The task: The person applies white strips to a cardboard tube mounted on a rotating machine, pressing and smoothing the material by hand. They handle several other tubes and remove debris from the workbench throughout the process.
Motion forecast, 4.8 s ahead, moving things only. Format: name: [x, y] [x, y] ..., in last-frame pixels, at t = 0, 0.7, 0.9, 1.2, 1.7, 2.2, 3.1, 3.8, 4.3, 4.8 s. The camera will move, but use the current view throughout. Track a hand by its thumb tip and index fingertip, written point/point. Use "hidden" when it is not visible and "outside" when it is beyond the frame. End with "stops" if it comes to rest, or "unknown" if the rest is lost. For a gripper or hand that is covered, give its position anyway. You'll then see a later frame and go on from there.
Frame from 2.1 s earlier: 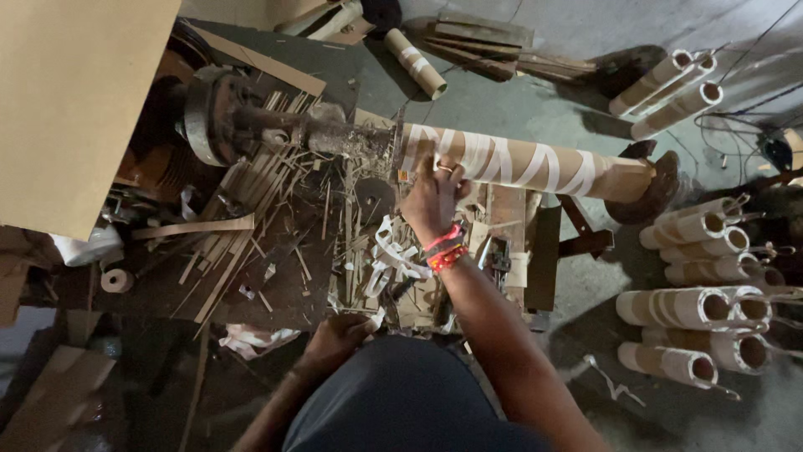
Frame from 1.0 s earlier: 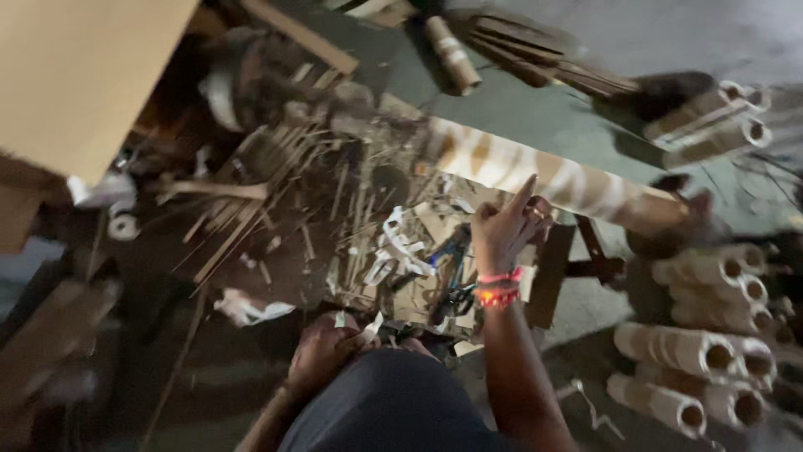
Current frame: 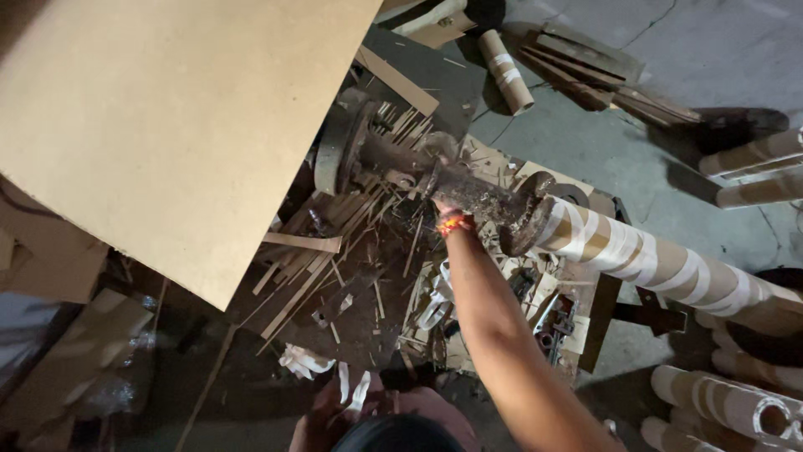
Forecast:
white cloth tape strip: [359, 393] [367, 395] [394, 392] [417, 405] [417, 412] [436, 414] [436, 405] [437, 412] stops
left hand: [349, 414]/[349, 413] [364, 402]/[358, 402] [382, 402]/[374, 403] [411, 411]/[405, 407] [423, 419]/[415, 410] [440, 424]/[428, 412] [436, 414]/[428, 403] [438, 424]/[430, 412] stops
right hand: [429, 167]/[436, 149] [481, 270]/[484, 256] [572, 324]/[588, 300] [604, 289]/[644, 277] [573, 301]/[619, 267] [583, 308]/[631, 281] [635, 314]/[696, 290] [680, 322]/[720, 303] [705, 322]/[714, 304] [636, 318]/[688, 286]

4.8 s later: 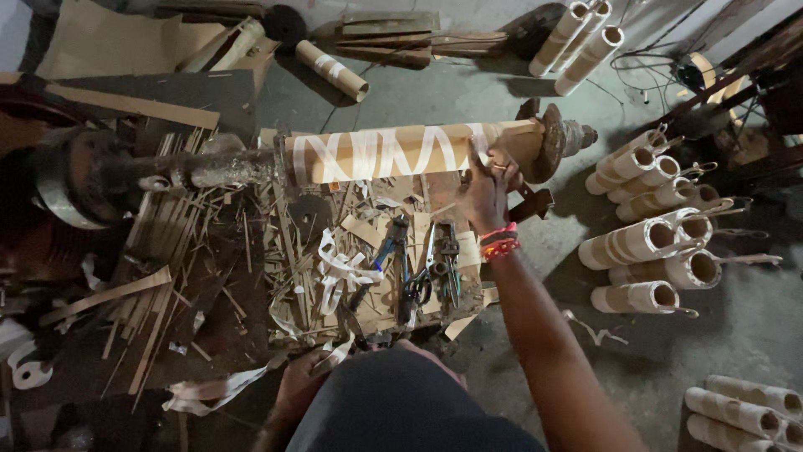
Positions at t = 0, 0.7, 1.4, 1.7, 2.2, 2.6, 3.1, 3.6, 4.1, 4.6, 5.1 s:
right hand: [463, 190]/[474, 140] [454, 179]/[488, 136] [455, 180]/[477, 133] [494, 174]/[490, 138] [500, 151]/[501, 145] [477, 182]/[490, 133] [454, 193]/[464, 140] [492, 162]/[485, 138] [477, 182]/[481, 136] [470, 182]/[489, 134] [367, 206]/[365, 147]

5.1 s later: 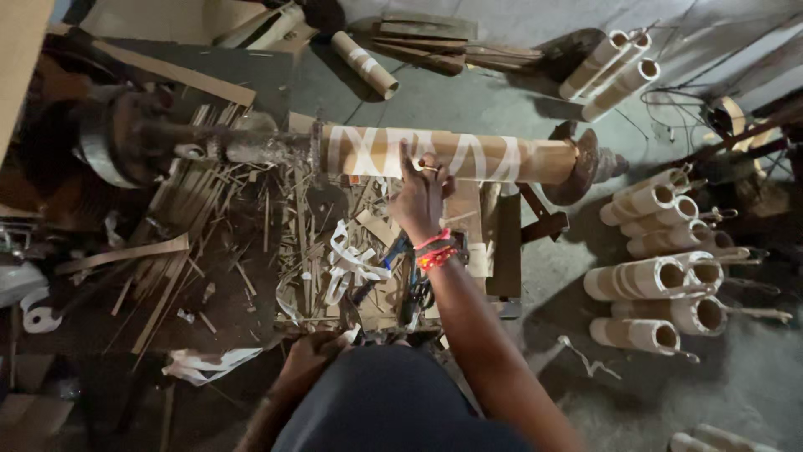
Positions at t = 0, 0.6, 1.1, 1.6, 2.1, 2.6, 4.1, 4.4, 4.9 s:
white cloth tape strip: [349, 336] [328, 346] [318, 342] [320, 342] [305, 355] [286, 359] [281, 371] [278, 369] [275, 367]
left hand: [341, 342]/[339, 340] [319, 352]/[318, 353] [312, 347]/[310, 347] [311, 349]/[310, 349] [296, 360]/[298, 366] [277, 367]/[282, 364] [266, 380]/[270, 388] [264, 331]/[269, 336] [264, 364]/[269, 365]
right hand: [394, 202]/[403, 144] [332, 190]/[333, 139] [405, 190]/[417, 139] [415, 193]/[447, 147] [473, 198]/[497, 155] [501, 202]/[512, 166] [245, 160]/[249, 123] [263, 158]/[269, 129] [304, 181]/[302, 170]

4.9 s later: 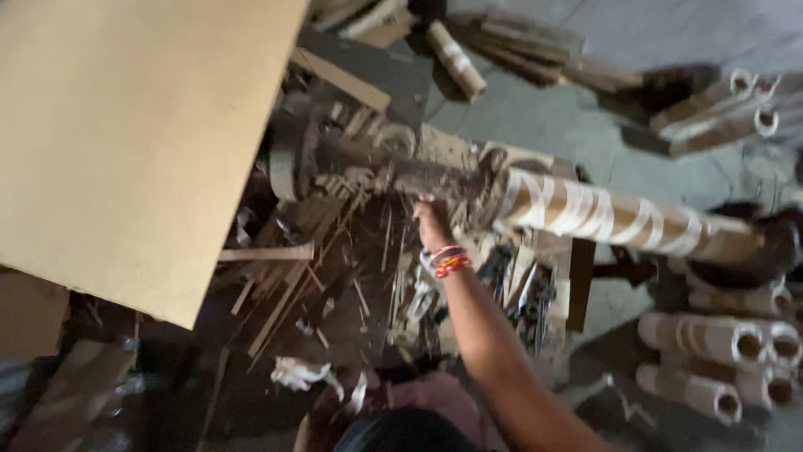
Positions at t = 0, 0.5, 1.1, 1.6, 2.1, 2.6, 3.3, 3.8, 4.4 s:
white cloth tape strip: [359, 393] [399, 401] [496, 400] [491, 392] [493, 387] [471, 388] [448, 389] [442, 388] [441, 389]
left hand: [350, 390]/[352, 389] [393, 412]/[389, 401] [493, 411]/[484, 411] [488, 401]/[479, 398] [491, 395]/[481, 395] [471, 400]/[467, 393] [449, 406]/[443, 402] [441, 405]/[437, 402] [442, 406]/[437, 400]
right hand: [411, 207]/[407, 193] [590, 323]/[595, 299] [686, 273]/[713, 243] [702, 274]/[738, 244] [710, 292]/[721, 263] [613, 281]/[617, 230] [513, 259]/[488, 194] [501, 247]/[488, 190] [483, 247]/[479, 186]

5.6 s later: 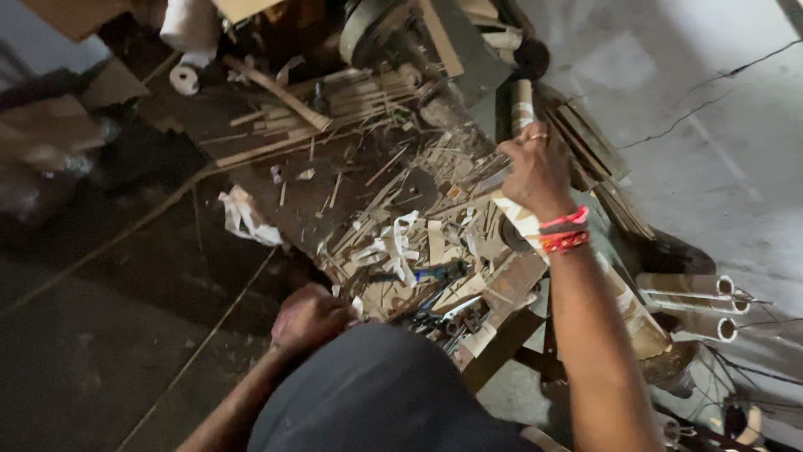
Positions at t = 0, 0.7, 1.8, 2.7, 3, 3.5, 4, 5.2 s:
white cloth tape strip: [356, 308] [354, 309] [368, 313] [364, 309] [359, 308] [358, 309] [356, 316] [446, 324]
left hand: [352, 313]/[349, 314] [354, 312]/[354, 312] [362, 317]/[360, 309] [358, 313]/[349, 314] [352, 313]/[347, 312] [351, 314]/[347, 320] [351, 320]/[346, 321] [431, 342]/[436, 326]
right hand: [516, 174]/[501, 154] [516, 195]/[507, 154] [485, 223]/[523, 184] [450, 214]/[491, 181] [450, 221]/[509, 197] [485, 262]/[535, 244] [486, 262]/[529, 244] [506, 344]/[535, 314]

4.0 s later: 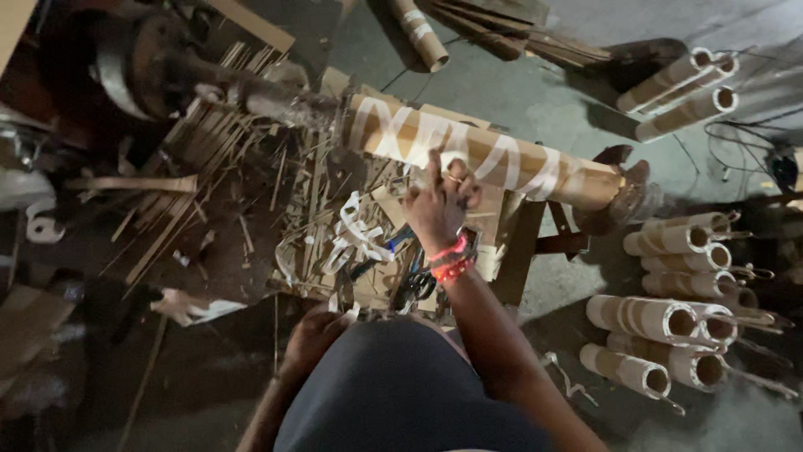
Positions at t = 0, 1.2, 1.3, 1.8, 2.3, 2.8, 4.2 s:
white cloth tape strip: [348, 313] [413, 273] [428, 277] [390, 265] [466, 244] [512, 162] [503, 155]
left hand: [344, 319]/[344, 321] [407, 297]/[406, 280] [413, 287]/[419, 273] [364, 264]/[367, 256] [370, 234]/[367, 234] [387, 133]/[374, 133] [402, 123]/[386, 117]
right hand: [421, 190]/[439, 149] [468, 256]/[474, 213] [449, 284]/[440, 227] [416, 267]/[412, 219] [560, 255]/[560, 208] [646, 186]/[653, 161] [584, 226]/[633, 182]

